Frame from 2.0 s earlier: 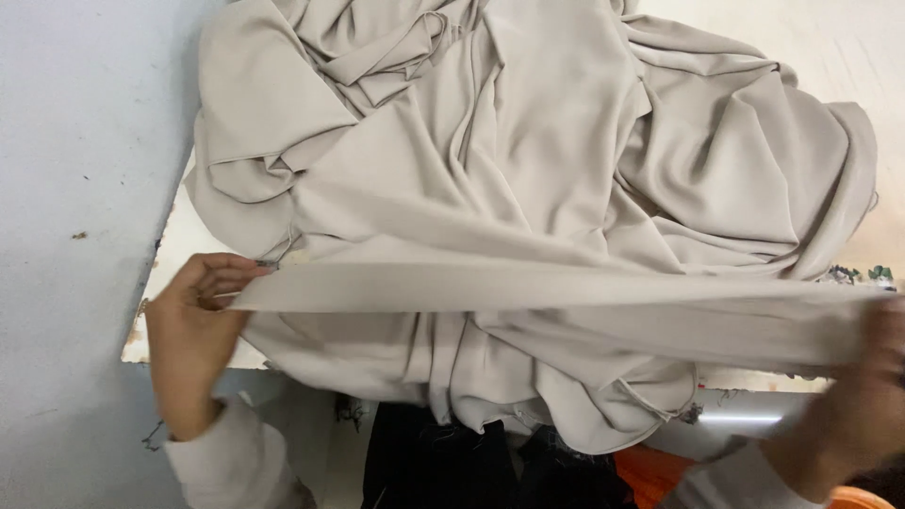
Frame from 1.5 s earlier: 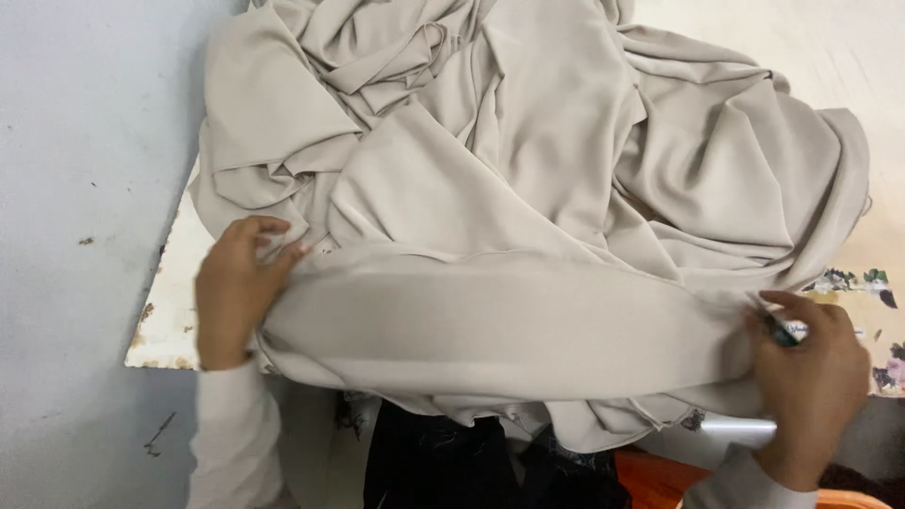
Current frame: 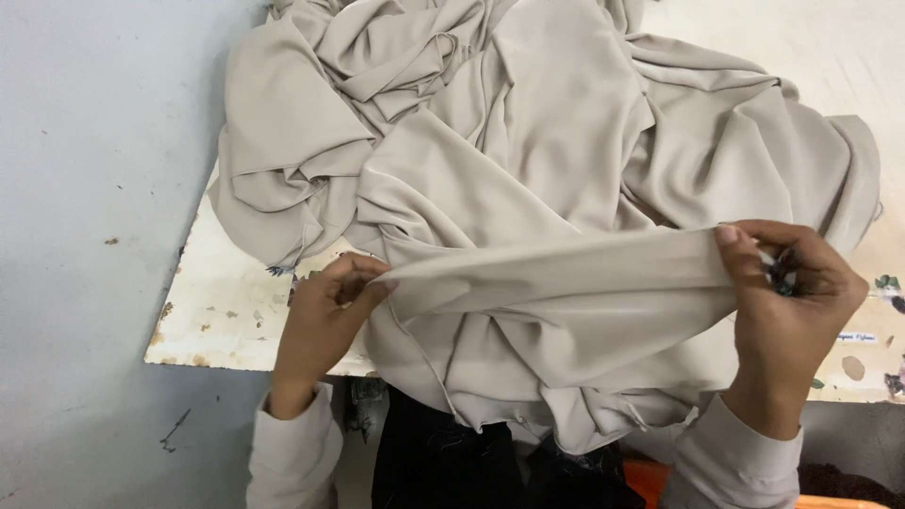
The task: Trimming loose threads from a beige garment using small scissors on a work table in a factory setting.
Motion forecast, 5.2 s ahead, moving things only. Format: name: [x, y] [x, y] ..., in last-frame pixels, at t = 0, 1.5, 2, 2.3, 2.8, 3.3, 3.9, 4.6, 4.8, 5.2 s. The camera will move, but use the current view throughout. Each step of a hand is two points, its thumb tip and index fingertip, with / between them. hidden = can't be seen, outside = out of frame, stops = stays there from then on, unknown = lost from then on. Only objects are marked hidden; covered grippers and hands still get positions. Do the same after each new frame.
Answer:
beige garment with elastic waistband: [516, 276] [521, 237] [475, 315] [489, 320] [526, 352] [548, 363] [552, 398] [534, 406] [535, 410] [541, 417]
small green-handled thread snips: [781, 276] [770, 333] [659, 306] [587, 288] [656, 256] [693, 266] [637, 380] [600, 345] [603, 351] [627, 347]
left hand: [391, 284]/[390, 280] [196, 193]/[205, 154] [248, 394]/[264, 400] [458, 304]/[463, 260] [538, 226]/[556, 178] [616, 297]/[618, 233] [590, 340]/[564, 275] [561, 348]/[558, 279] [562, 353]/[548, 371] [567, 362]/[570, 358]
right hand: [723, 226]/[734, 232] [785, 315]/[788, 309] [640, 389]/[645, 344] [563, 298]/[561, 283] [595, 267]/[648, 206] [613, 269]/[640, 249] [637, 318]/[625, 322] [599, 354]/[608, 329] [603, 353]/[603, 330] [602, 375]/[600, 316]

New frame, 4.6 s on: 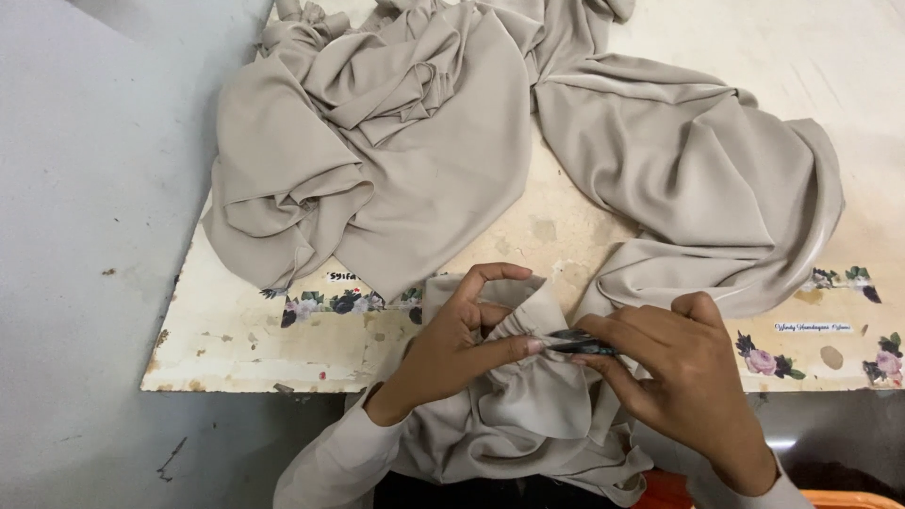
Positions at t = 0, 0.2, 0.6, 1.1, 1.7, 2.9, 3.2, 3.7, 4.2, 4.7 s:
beige garment with elastic waistband: [516, 403] [516, 406] [522, 411] [520, 410] [514, 415] [539, 395] [544, 385] [555, 399] [538, 401] [528, 400]
small green-handled thread snips: [577, 342] [579, 347] [602, 342] [637, 317] [592, 417] [752, 311] [729, 300] [685, 304] [762, 305] [607, 351]
left hand: [538, 346]/[534, 282] [540, 350]/[528, 369] [544, 357]/[548, 355] [529, 405]/[522, 350] [551, 372]/[550, 301] [509, 371]/[471, 352] [515, 349]/[487, 330] [559, 382]/[543, 324] [533, 366]/[510, 326] [524, 345]/[505, 325]
right hand: [577, 351]/[582, 326] [580, 349]/[577, 327] [581, 371]/[575, 314] [599, 334]/[602, 316] [554, 373]/[556, 345] [682, 298]/[683, 304] [671, 292]/[668, 303] [645, 291]/[632, 306] [725, 275]/[712, 288] [594, 367]/[612, 331]

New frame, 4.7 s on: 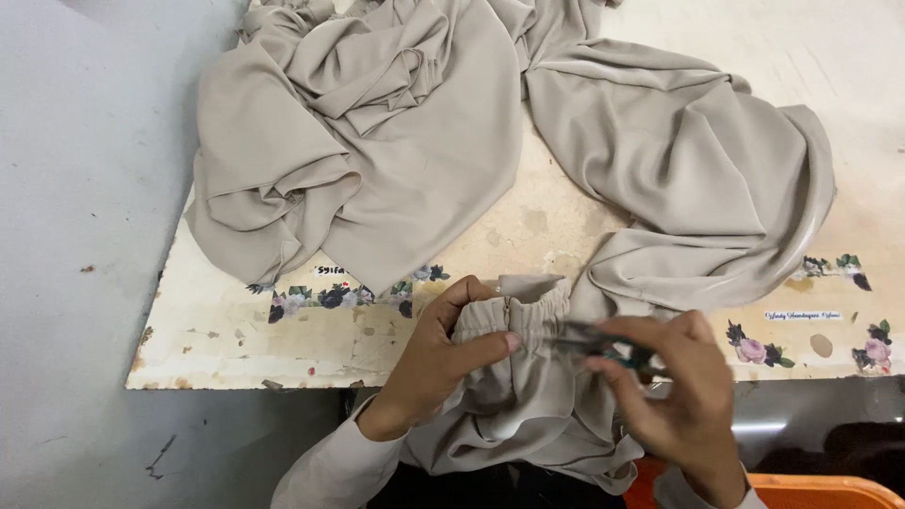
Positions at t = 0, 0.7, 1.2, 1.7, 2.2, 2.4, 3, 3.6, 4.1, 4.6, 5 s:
beige garment with elastic waistband: [520, 396] [518, 412] [514, 406] [517, 400] [514, 405] [511, 405] [511, 410] [509, 414] [503, 418] [528, 373] [520, 364]
small green-handled thread snips: [601, 345] [574, 342] [579, 341] [574, 360] [561, 367] [553, 367] [570, 351] [561, 355] [607, 348] [751, 300] [659, 284]
left hand: [517, 340]/[497, 320] [526, 359]/[498, 344] [516, 356]/[497, 340] [512, 347]/[499, 333] [508, 349]/[500, 335] [502, 342]/[502, 334] [516, 368]/[520, 343] [515, 371]/[527, 359] [521, 394]/[522, 356] [429, 312]/[417, 295] [441, 275]/[450, 278]
right hand: [587, 361]/[606, 324] [570, 342]/[579, 328] [570, 348]/[575, 333] [571, 364]/[575, 352] [557, 373]/[561, 354] [553, 370]/[560, 352] [567, 365]/[569, 342] [553, 364]/[559, 346] [573, 362]/[572, 348] [697, 296]/[701, 297] [622, 273]/[635, 259]

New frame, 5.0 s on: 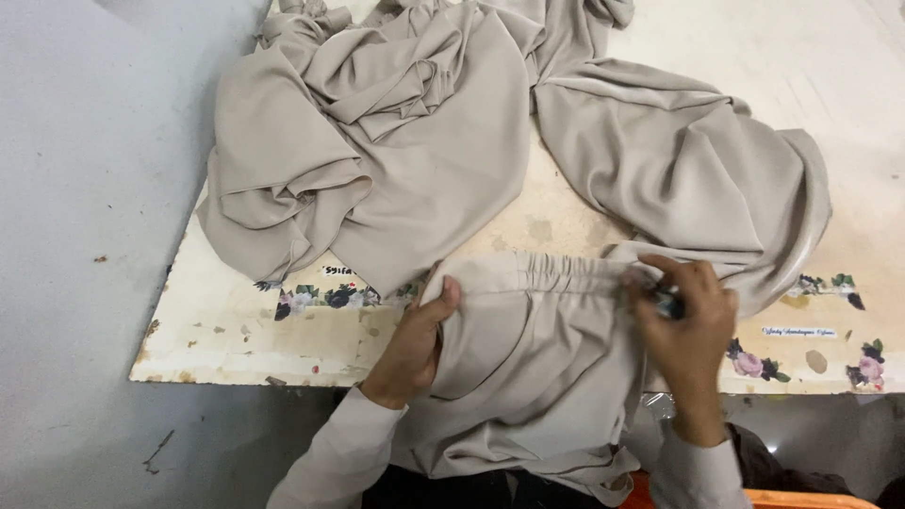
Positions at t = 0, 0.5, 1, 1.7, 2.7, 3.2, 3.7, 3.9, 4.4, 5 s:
beige garment with elastic waistband: [526, 370] [523, 382] [524, 386] [517, 388] [521, 395] [523, 402] [509, 392] [517, 402] [492, 387] [497, 372]
small green-handled thread snips: [665, 297] [615, 371] [592, 350] [562, 347] [583, 343] [592, 337] [579, 376] [624, 387] [606, 327] [586, 336]
left hand: [451, 280]/[459, 284] [451, 289]/[492, 270] [449, 294]/[494, 272] [444, 304]/[490, 277] [453, 330]/[515, 298] [459, 346]/[524, 339] [460, 332]/[522, 331] [478, 344]/[527, 343] [425, 283]/[451, 294] [491, 325]/[509, 307]
right hand: [629, 285]/[641, 272] [582, 355]/[569, 357] [595, 349]/[595, 336] [572, 349]/[574, 332] [586, 340]/[583, 334] [588, 338]/[588, 324] [568, 378]/[563, 337] [585, 355]/[565, 357] [563, 313]/[564, 303] [567, 339]/[568, 355]

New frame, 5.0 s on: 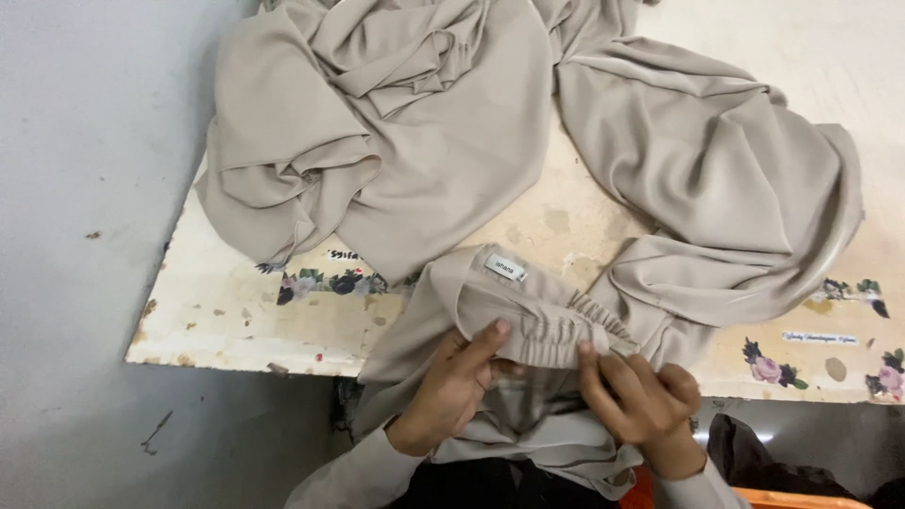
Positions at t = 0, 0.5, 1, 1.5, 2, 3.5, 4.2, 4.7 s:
beige garment with elastic waistband: [509, 375] [512, 379] [507, 376] [512, 378] [526, 391] [487, 379] [495, 386] [494, 386]
small green-handled thread snips: [607, 343] [589, 350] [568, 347] [573, 381] [585, 391] [519, 427] [600, 358] [730, 334]
left hand: [505, 325]/[522, 305] [513, 338]/[528, 314] [546, 373]/[548, 358] [550, 386]/[539, 345] [540, 369]/[549, 332] [495, 362]/[496, 335] [517, 375]/[501, 390] [502, 364]/[500, 356]
right hand: [586, 344]/[585, 360] [588, 361]/[598, 341] [580, 352]/[589, 344] [583, 389]/[596, 368] [593, 401]/[609, 382] [543, 363]/[545, 395] [560, 351]/[555, 350] [707, 325]/[712, 306]

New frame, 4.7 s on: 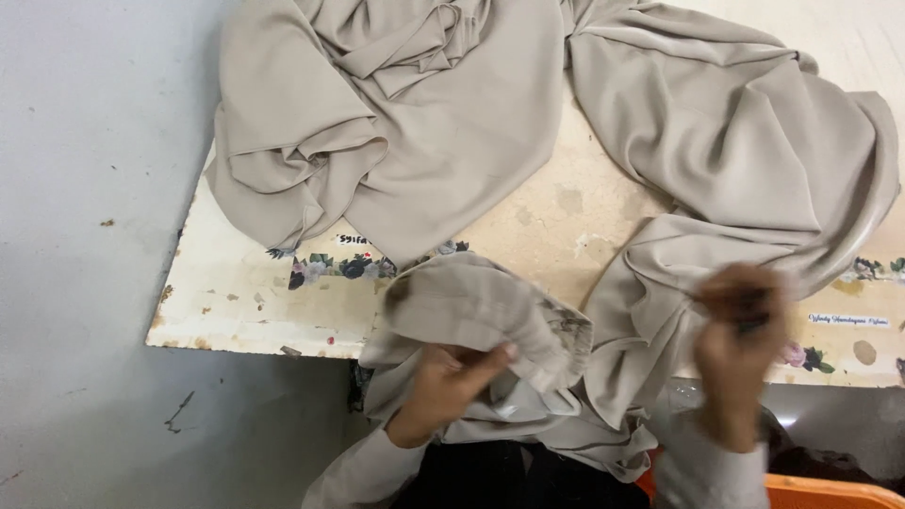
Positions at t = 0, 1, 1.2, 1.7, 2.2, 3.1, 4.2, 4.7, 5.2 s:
beige garment with elastic waistband: [502, 368] [488, 360] [500, 361] [505, 370] [506, 378] [505, 383] [521, 386] stops
small green-handled thread snips: [749, 314] [563, 334] [627, 327] [596, 345] [581, 350] [571, 351] [664, 352] [627, 348] [582, 359]
left hand: [510, 346]/[509, 338] [524, 356]/[467, 301] [505, 335]/[463, 305] [506, 331]/[463, 303] [520, 343]/[473, 308] [528, 344]/[478, 291] [539, 354]/[487, 288] [525, 339]/[446, 265] [526, 343]/[447, 267]
right hand: [726, 305]/[731, 285] [553, 331]/[528, 306] [619, 309]/[616, 295] [573, 343]/[586, 314] [562, 339]/[570, 330] [548, 343]/[582, 338] [629, 329]/[618, 329] [600, 341]/[606, 323] [554, 359]/[564, 342]

